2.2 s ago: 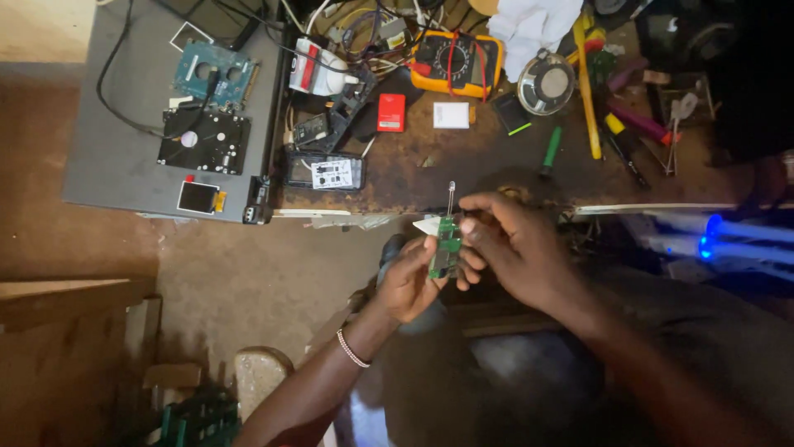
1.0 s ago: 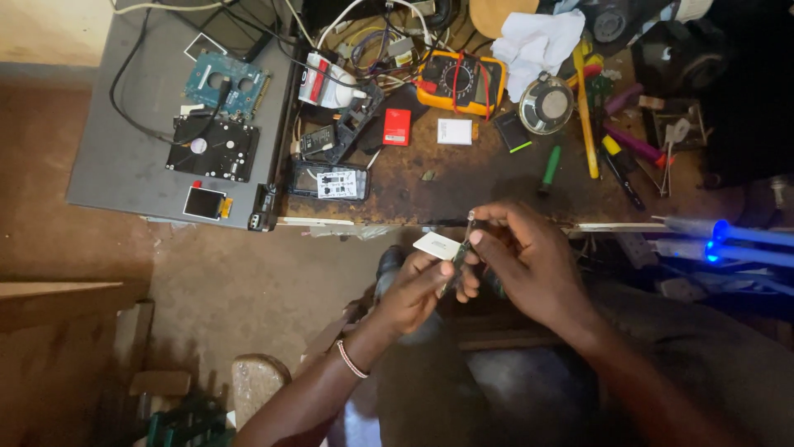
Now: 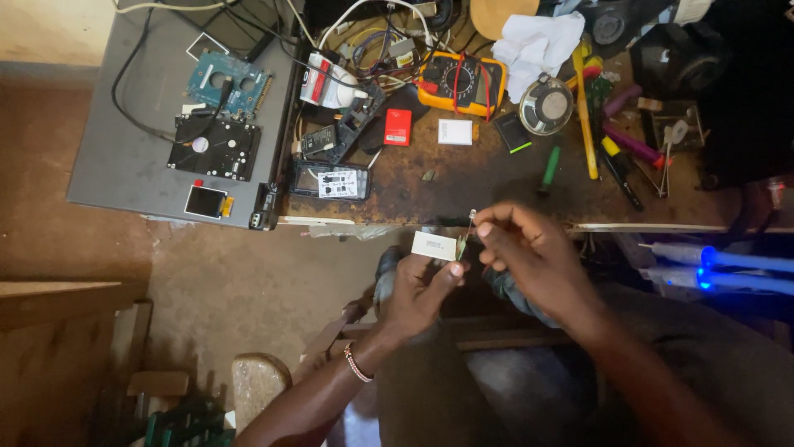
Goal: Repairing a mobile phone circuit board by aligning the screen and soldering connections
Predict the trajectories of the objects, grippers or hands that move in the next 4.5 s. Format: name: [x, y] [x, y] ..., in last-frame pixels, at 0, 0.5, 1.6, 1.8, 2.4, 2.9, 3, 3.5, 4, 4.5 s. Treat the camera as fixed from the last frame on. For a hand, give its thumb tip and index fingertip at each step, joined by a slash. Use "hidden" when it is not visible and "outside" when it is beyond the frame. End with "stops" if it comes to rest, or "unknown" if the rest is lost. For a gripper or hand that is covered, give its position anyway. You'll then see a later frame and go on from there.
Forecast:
green phone circuit board with attached screen: [448, 251] [446, 253] [455, 257] [455, 257] [416, 233] [416, 232] [416, 232] [425, 233] [425, 234] [434, 240]
left hand: [460, 264]/[463, 277] [470, 269]/[457, 247] [475, 272]/[455, 234] [472, 272]/[454, 237] [441, 242]/[416, 221] [441, 239]/[417, 217] [441, 238]/[417, 217] [445, 241]/[424, 217] [445, 242]/[424, 219] [454, 247]/[434, 220]
right hand: [485, 231]/[476, 222] [480, 232]/[477, 226] [496, 224]/[487, 219] [495, 225]/[488, 218] [492, 229]/[490, 182] [477, 248]/[462, 204] [475, 251]/[462, 207] [460, 243]/[459, 215] [463, 247]/[468, 226] [461, 251]/[467, 234]

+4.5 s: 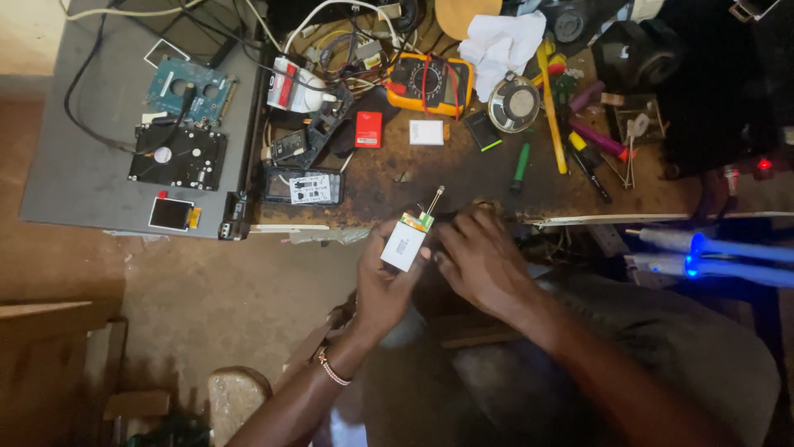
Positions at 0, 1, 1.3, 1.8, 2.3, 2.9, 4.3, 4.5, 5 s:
right hand: [435, 252]/[440, 235] [433, 242]/[433, 231] [432, 244]/[433, 235] [434, 246]/[433, 238] [432, 248]/[431, 238] [431, 245]/[429, 235] [436, 233]/[432, 223] [447, 224]/[440, 211] [457, 222]/[443, 206]

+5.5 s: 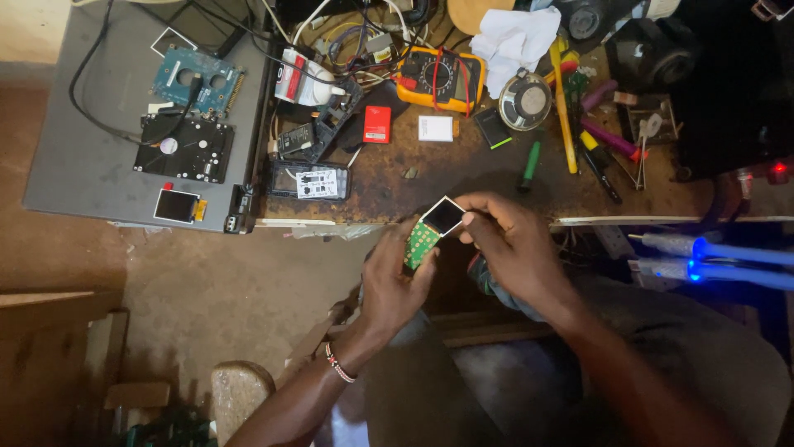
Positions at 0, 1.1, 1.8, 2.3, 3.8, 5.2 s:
green phone circuit board with attached screen: [431, 233] [439, 223] [444, 205] [450, 201] [453, 201] [460, 201]
left hand: [436, 250]/[422, 217] [410, 230]/[410, 214] [411, 232]/[404, 200] [419, 238]/[418, 206] [443, 270]/[452, 236] [455, 265]/[462, 231]
right hand: [470, 217]/[456, 203] [465, 214]/[465, 206] [485, 201]/[486, 193] [482, 199]/[486, 188] [480, 319]/[480, 273] unknown

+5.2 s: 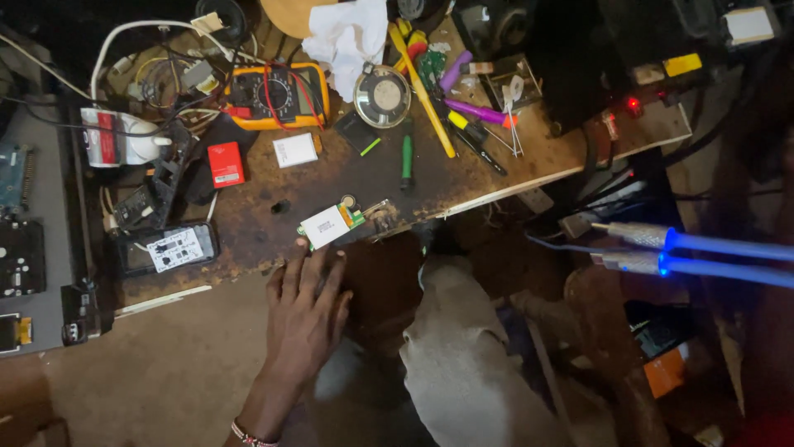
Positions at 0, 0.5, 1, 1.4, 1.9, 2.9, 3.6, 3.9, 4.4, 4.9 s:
green phone circuit board with attached screen: [331, 225] [330, 221] [327, 222] [326, 216] [326, 220] [289, 226] [276, 230] [269, 229] stops
black-handled soldering iron: hidden hidden [520, 301] [443, 191] [421, 202] [379, 267] [365, 280] stops
left hand: [348, 292]/[343, 256] [350, 287]/[342, 250] [350, 286]/[336, 246] [346, 269]/[325, 234] [329, 235]/[305, 206] [306, 238]/[282, 214] [288, 242]/[271, 210] [283, 240]/[275, 208] stops

